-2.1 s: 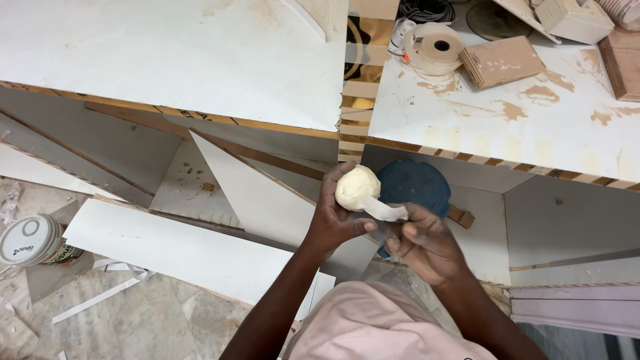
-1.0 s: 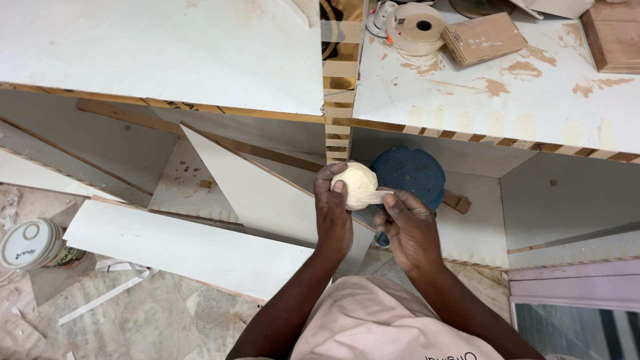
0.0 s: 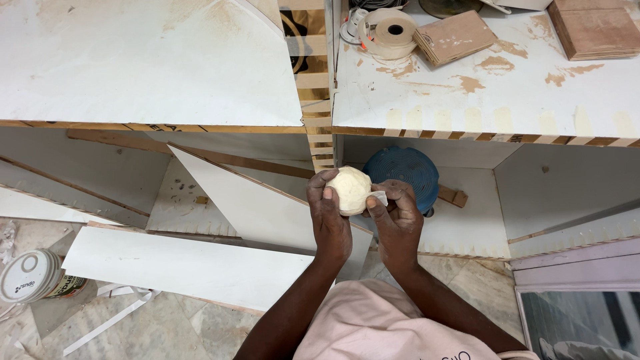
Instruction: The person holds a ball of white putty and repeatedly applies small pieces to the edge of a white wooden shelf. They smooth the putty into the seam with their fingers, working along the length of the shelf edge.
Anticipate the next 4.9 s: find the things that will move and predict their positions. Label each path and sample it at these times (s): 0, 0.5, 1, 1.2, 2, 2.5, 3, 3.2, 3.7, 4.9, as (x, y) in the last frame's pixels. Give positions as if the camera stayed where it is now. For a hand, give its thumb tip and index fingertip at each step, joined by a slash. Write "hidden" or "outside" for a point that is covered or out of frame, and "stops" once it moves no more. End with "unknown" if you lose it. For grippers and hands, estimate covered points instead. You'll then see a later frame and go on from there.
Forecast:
cream-white ball: (349, 191) (349, 205) (363, 201) (367, 199) (353, 210) (365, 220) (362, 221) (363, 223) (362, 207) (359, 200)
left hand: (323, 193)/(333, 174) (324, 215)/(336, 190) (334, 193)/(353, 180) (334, 189)/(359, 174) (309, 189)/(345, 185) (333, 188)/(364, 195) (330, 190)/(362, 196) (331, 191)/(361, 197) (335, 185)/(356, 189) (346, 188)/(350, 178)
right hand: (372, 203)/(377, 194) (381, 183)/(380, 191) (398, 184)/(367, 176) (402, 178)/(373, 176) (422, 134)/(408, 132) (421, 103)/(413, 104) (422, 100)/(411, 101) (422, 101)/(411, 102) (411, 104)/(417, 97) (398, 113)/(403, 112)

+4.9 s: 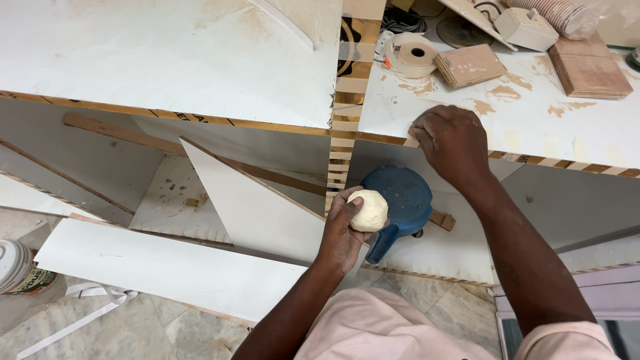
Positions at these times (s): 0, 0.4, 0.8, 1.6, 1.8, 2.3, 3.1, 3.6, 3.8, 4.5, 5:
cream-white ball: (367, 211) (360, 208) (354, 204) (357, 196) (357, 192) (359, 192) (353, 178) (363, 187) (362, 187) (361, 204) (369, 202)
masking tape strip: (412, 138) (407, 155) (395, 174) (375, 205) (371, 206) (376, 208) (377, 192) (382, 197) hidden hidden hidden
left hand: (357, 198)/(359, 189) (348, 196)/(354, 186) (326, 190)/(351, 176) (353, 213)/(348, 174) (368, 210)/(349, 172) (332, 189)/(349, 171) (348, 190)/(340, 162) (355, 191)/(353, 168) (344, 181)/(354, 167) (335, 176)/(361, 180) (346, 182)/(362, 181)
right hand: (413, 131)/(417, 130) (402, 175)/(406, 171) (397, 179)/(393, 171) (402, 225)/(384, 210) (395, 224)/(376, 210) (397, 219)/(382, 211) (414, 205)/(402, 212) (383, 201)/(382, 203) (380, 202)/(384, 201) (364, 228)/(381, 200) (461, 156)/(447, 142)

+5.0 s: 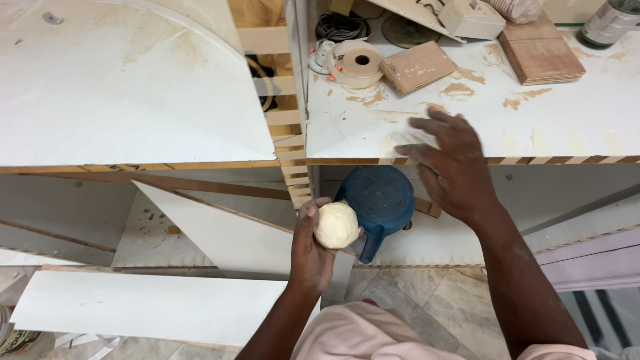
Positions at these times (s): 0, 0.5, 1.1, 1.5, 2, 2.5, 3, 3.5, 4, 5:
cream-white ball: (336, 225) (354, 224) (362, 216) (365, 218) (367, 219) (370, 220) (351, 214) (353, 219) (346, 214) (354, 210)
masking tape strip: (386, 150) (386, 150) (386, 150) (385, 152) (385, 150) (377, 161) (387, 174) (376, 175) (389, 176) (371, 212)
left hand: (308, 209)/(327, 203) (354, 215)/(347, 182) (368, 207)/(354, 167) (372, 210)/(360, 170) (371, 208)/(360, 170) (373, 208)/(362, 170) (333, 191)/(346, 176) (326, 200)/(347, 188) (337, 211)/(336, 183) (359, 213)/(356, 194)
right hand: (419, 165)/(403, 153) (419, 134)/(408, 127) (401, 133)/(396, 130) (392, 140)/(396, 131) (398, 127)/(401, 117) (382, 156)/(386, 149) (377, 199)/(382, 186) (383, 212)/(378, 193) (382, 199)/(384, 191) (393, 235)/(379, 221)

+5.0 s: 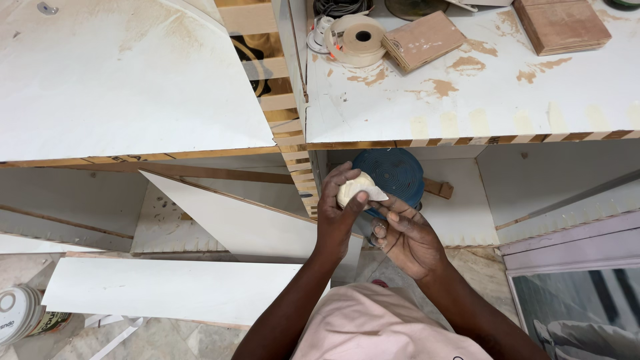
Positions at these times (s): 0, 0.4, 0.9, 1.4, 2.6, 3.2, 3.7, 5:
cream-white ball: (356, 191) (356, 192) (363, 190) (372, 189) (374, 199) (368, 177) (368, 178) (366, 185)
masking tape strip: (373, 192) (377, 197) (388, 195) hidden hidden hidden hidden hidden
masking tape strip: (420, 130) (420, 130) (420, 130) (420, 130) (420, 130) (420, 130) (417, 128) (419, 157)
left hand: (361, 193)/(358, 174) (349, 187)/(356, 177) (373, 197)/(369, 183) (380, 198)/(380, 185) (386, 198)/(376, 163) (389, 180)/(373, 128) (390, 182)/(373, 129) (381, 166)/(373, 128)
right hand: (396, 215)/(381, 201) (389, 204)/(381, 200) (400, 193)/(401, 193) (404, 189)/(396, 189) (414, 165)/(411, 155) (441, 115)/(425, 110) (426, 120)/(431, 114) (422, 176)/(417, 162)

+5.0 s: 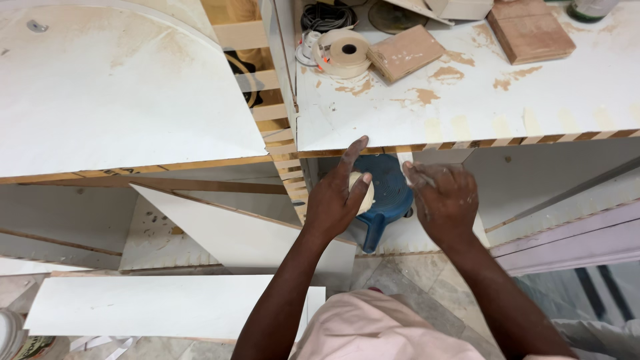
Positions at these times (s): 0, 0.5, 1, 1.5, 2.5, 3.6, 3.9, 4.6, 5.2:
cream-white ball: (357, 192) (356, 202) (360, 199) (353, 197) (357, 201) (394, 204) (414, 211) (438, 204) (422, 194)
masking tape strip: (406, 164) (386, 196) (374, 205) (378, 206) (382, 206) hidden hidden hidden hidden
left hand: (371, 174)/(362, 137) (336, 189)/(356, 179) (340, 204)/(354, 175) (358, 195)/(348, 176) (344, 198)/(345, 178) (369, 186)/(389, 179) (395, 185)/(414, 189) (439, 189)/(433, 177) (437, 189)/(403, 148)
right hand: (411, 182)/(405, 169) (388, 213)/(388, 203) (402, 219)/(385, 208) (402, 214)/(391, 215) (396, 205)/(393, 203) (392, 220)/(409, 193) (433, 185)/(436, 183) (491, 101)/(477, 99) (452, 123)/(449, 115)

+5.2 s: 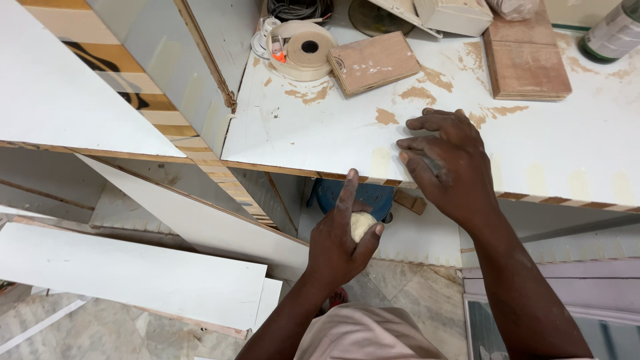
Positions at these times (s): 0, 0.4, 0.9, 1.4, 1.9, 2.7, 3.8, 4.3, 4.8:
cream-white ball: (360, 229) (349, 234) (346, 240) (347, 237) (339, 252) (350, 229) (365, 237) (371, 243) (376, 246)
masking tape strip: (379, 166) (379, 166) (388, 172) (378, 178) (373, 194) (377, 235) (387, 247) (394, 260) (397, 258)
left hand: (379, 225)/(349, 174) (372, 233)/(353, 178) (372, 240)/(356, 177) (369, 237)/(355, 172) (343, 226)/(349, 188) (318, 218)/(350, 200) (359, 237)/(365, 217) (375, 254)/(379, 230) (366, 248)/(379, 228)
right hand: (408, 157)/(407, 146) (393, 159)/(397, 153) (387, 171)/(413, 152) (381, 180)/(383, 172) (374, 225)/(365, 208) (402, 264)/(391, 232) (392, 252)/(396, 241) (410, 263)/(416, 258) (402, 261)/(411, 258)

